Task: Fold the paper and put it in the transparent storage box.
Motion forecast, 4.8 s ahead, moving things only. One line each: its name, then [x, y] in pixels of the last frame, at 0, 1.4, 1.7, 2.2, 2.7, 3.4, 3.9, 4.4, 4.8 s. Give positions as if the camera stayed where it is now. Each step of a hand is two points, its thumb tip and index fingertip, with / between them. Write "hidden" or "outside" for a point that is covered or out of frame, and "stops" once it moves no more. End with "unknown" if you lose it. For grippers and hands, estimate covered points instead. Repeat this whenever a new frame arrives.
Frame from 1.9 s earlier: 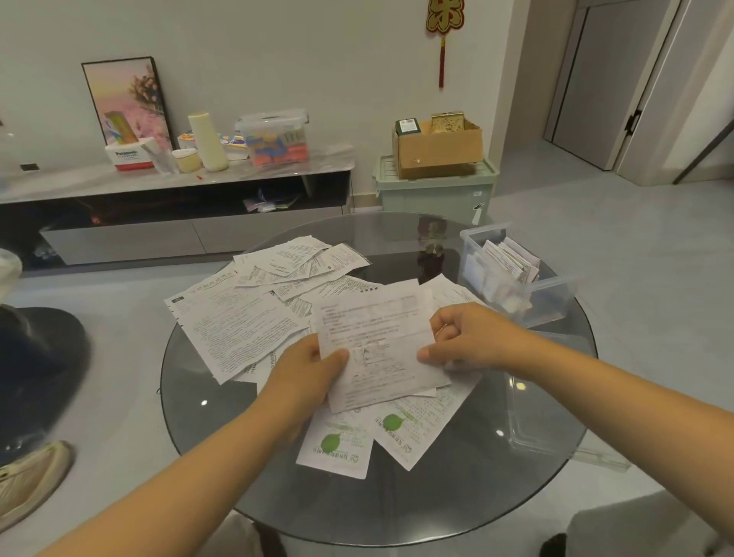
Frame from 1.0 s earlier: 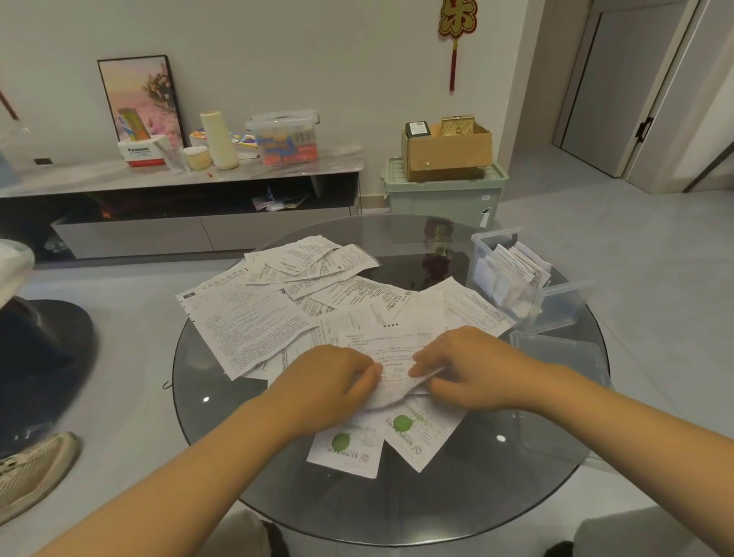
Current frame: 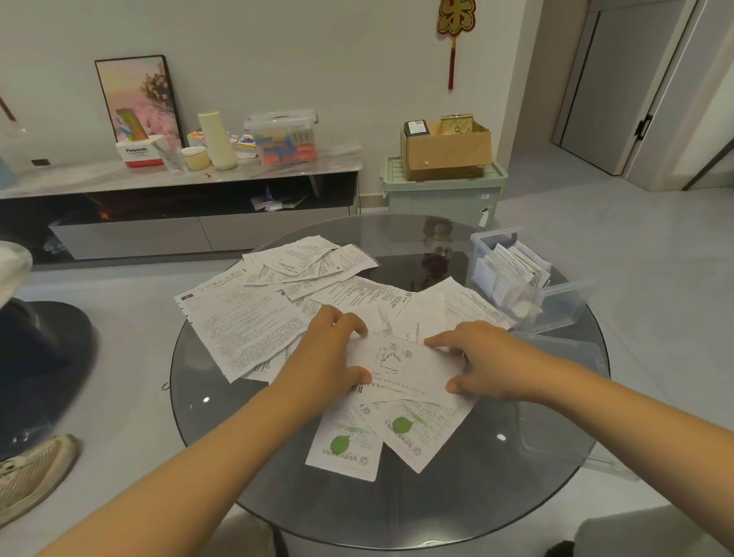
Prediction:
white paper leaflet with QR code and blue dot: [404, 368] [399, 350] [395, 353] [397, 363] [397, 354] [392, 356] [448, 314] [524, 245] [522, 251]
left hand: [375, 373]/[370, 326] [395, 375]/[388, 309] [387, 362]/[385, 304] [403, 372]/[395, 349] [391, 352]/[394, 346] [396, 350]/[394, 351] [436, 302]/[441, 301] [458, 313]/[454, 292] [458, 319]/[456, 297]
right hand: [439, 379]/[416, 329] [403, 369]/[415, 339] [407, 359]/[423, 348] [399, 365]/[389, 339] [404, 348]/[400, 342] [400, 349]/[390, 343] [454, 304]/[449, 309] [541, 244]/[531, 246] [537, 255]/[543, 256]

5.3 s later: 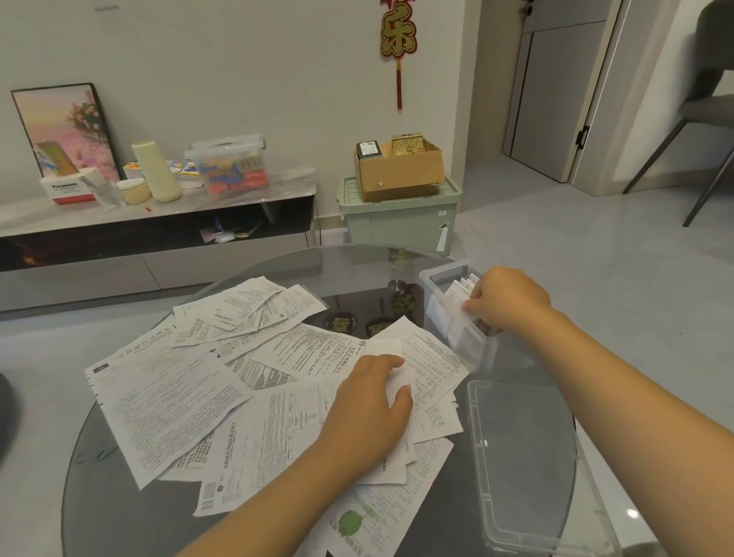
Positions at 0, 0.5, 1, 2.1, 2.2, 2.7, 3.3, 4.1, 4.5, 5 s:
white printed paper leaflet: [273, 436] [273, 436] [273, 436] [331, 433] [360, 460] [324, 455] [326, 480] [348, 434] [368, 425] [365, 459]
left hand: [408, 377]/[406, 348] [408, 379]/[406, 350] [415, 386]/[404, 349] [370, 479]/[381, 437] [363, 477]/[376, 454] [295, 458]/[287, 451] [327, 513]/[324, 461] [332, 442]/[317, 434] [352, 443]/[333, 373] [368, 512]/[359, 446]
right hand: [477, 311]/[476, 314] [484, 309]/[464, 321] [468, 284]/[454, 281] [388, 448]/[374, 426] [383, 446]/[373, 431] [343, 451]/[338, 390] [318, 515]/[309, 475] [356, 451]/[371, 455] [374, 455]/[369, 385] [369, 489]/[358, 462]

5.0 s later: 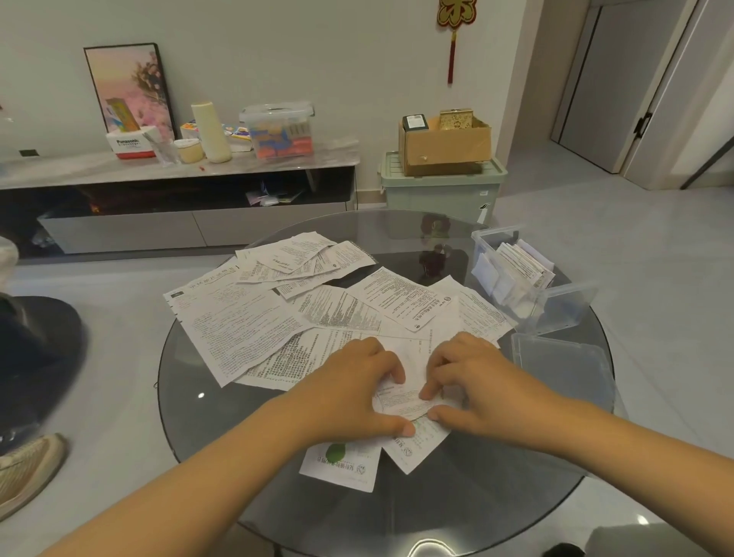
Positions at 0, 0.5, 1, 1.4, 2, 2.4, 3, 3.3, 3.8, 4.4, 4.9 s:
white printed paper leaflet: [411, 388] [402, 367] [391, 365] [394, 369] [437, 305] [536, 242] [522, 234] [525, 252] [521, 250] [517, 255] [511, 256]
left hand: [417, 424]/[409, 374] [398, 364]/[382, 373] [386, 378]/[378, 346] [383, 351]/[381, 353] [417, 299]/[420, 305] [452, 327]/[449, 313] [455, 332]/[454, 320] stops
right hand: [418, 406]/[407, 387] [399, 350]/[408, 360] [394, 368]/[392, 336] [395, 381]/[389, 358] [458, 303]/[455, 306] [545, 234]/[541, 239] [538, 237]/[536, 245] [542, 251]/[540, 261] [543, 251]/[536, 254] [524, 252]/[522, 264] [535, 259]/[511, 259]

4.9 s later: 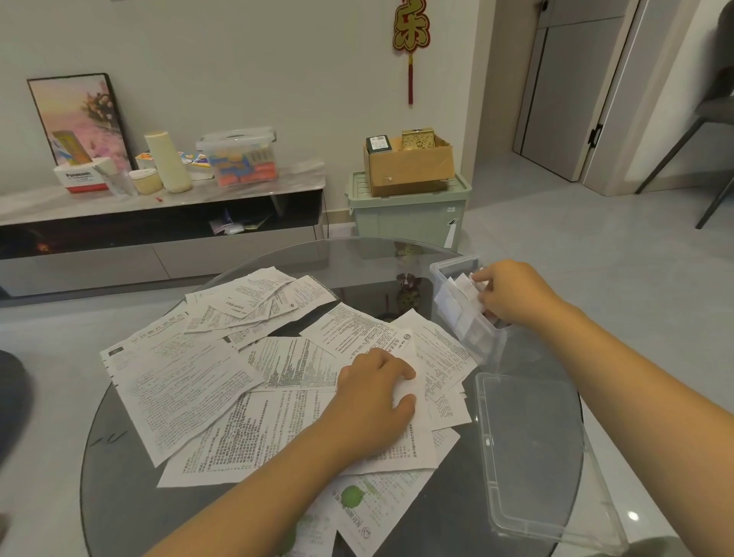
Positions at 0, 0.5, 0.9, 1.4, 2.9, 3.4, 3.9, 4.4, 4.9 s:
small white printed leaflet with round logo: [354, 334] [354, 334] [354, 334] [354, 334] [379, 399] [385, 399] [383, 399] [379, 382] [380, 367]
left hand: [416, 385]/[418, 359] [414, 385]/[418, 360] [412, 395]/[414, 367] [401, 461]/[395, 382] [387, 429]/[385, 390] [370, 392]/[372, 388] [374, 404]/[368, 376] [390, 388]/[387, 395] [395, 378]/[373, 348]
right hand: [495, 291]/[472, 290] [494, 302]/[455, 297] [482, 278]/[464, 270] [428, 350]/[417, 332] [387, 409]/[371, 379] [396, 391]/[396, 388] [390, 401]/[389, 381] [389, 374]/[394, 351] [391, 366]/[387, 378]

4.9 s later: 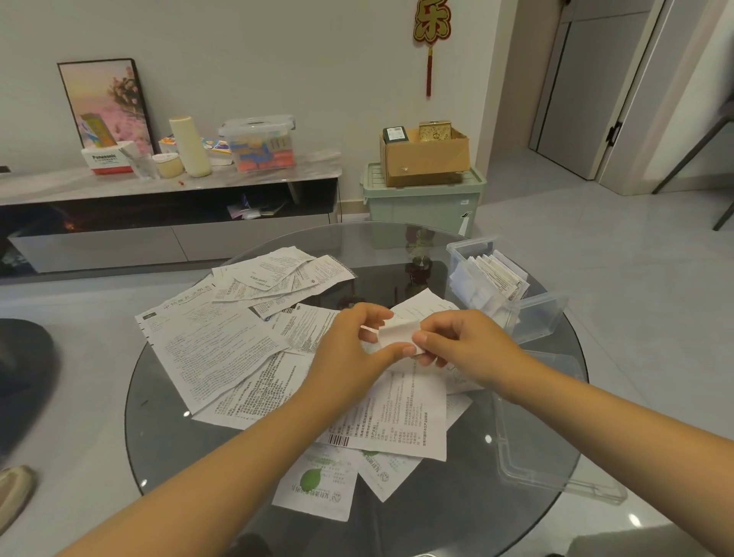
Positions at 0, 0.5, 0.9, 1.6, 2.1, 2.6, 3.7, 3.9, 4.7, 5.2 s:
small white printed leaflet with round logo: [398, 336] [417, 329] [435, 315] [508, 256] [499, 263] [489, 267] [484, 263] [482, 263] [489, 263] hidden
left hand: [415, 342]/[395, 315] [422, 336]/[414, 332] [433, 322]/[424, 307] [426, 322]/[431, 314] [424, 325]/[432, 317] [420, 328]/[428, 319] [416, 331]/[425, 322] [416, 332]/[425, 322] [412, 337]/[423, 326] [406, 353]/[401, 324]
right hand: [411, 332]/[406, 344] [418, 327]/[422, 328] [435, 312]/[437, 322] [526, 259]/[520, 260] [520, 265]/[514, 265] [508, 261]/[487, 266] [502, 262]/[462, 265] [499, 273]/[456, 276] [510, 272]/[476, 270] [518, 258]/[489, 251]

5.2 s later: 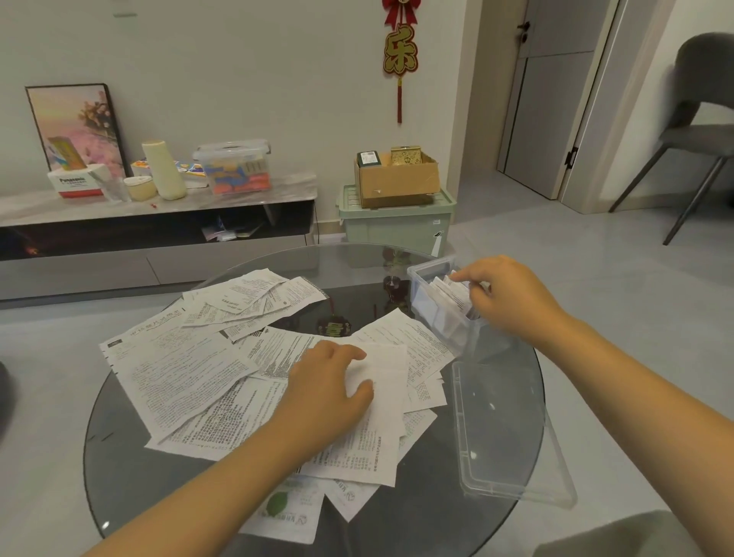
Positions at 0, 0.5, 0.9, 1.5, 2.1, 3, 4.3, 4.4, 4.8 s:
small white leaflet with dense text: [287, 353] [341, 356] [359, 369] [354, 376] [350, 404] [347, 394] [365, 360] [372, 357] [429, 287]
left hand: [372, 371]/[368, 343] [379, 432]/[364, 367] [360, 393]/[366, 387] [356, 405]/[347, 341] [343, 394]/[345, 399] [348, 396]/[343, 384] [360, 358]/[352, 356] [367, 355]/[359, 351] [390, 328]/[382, 315]
right hand: [475, 277]/[449, 270] [393, 361]/[372, 344] [384, 412]/[373, 383] [364, 396]/[357, 347] [355, 397]/[355, 396] [351, 384]/[347, 375] [360, 358]/[365, 365] [363, 355]/[374, 364] [436, 281]/[434, 286]

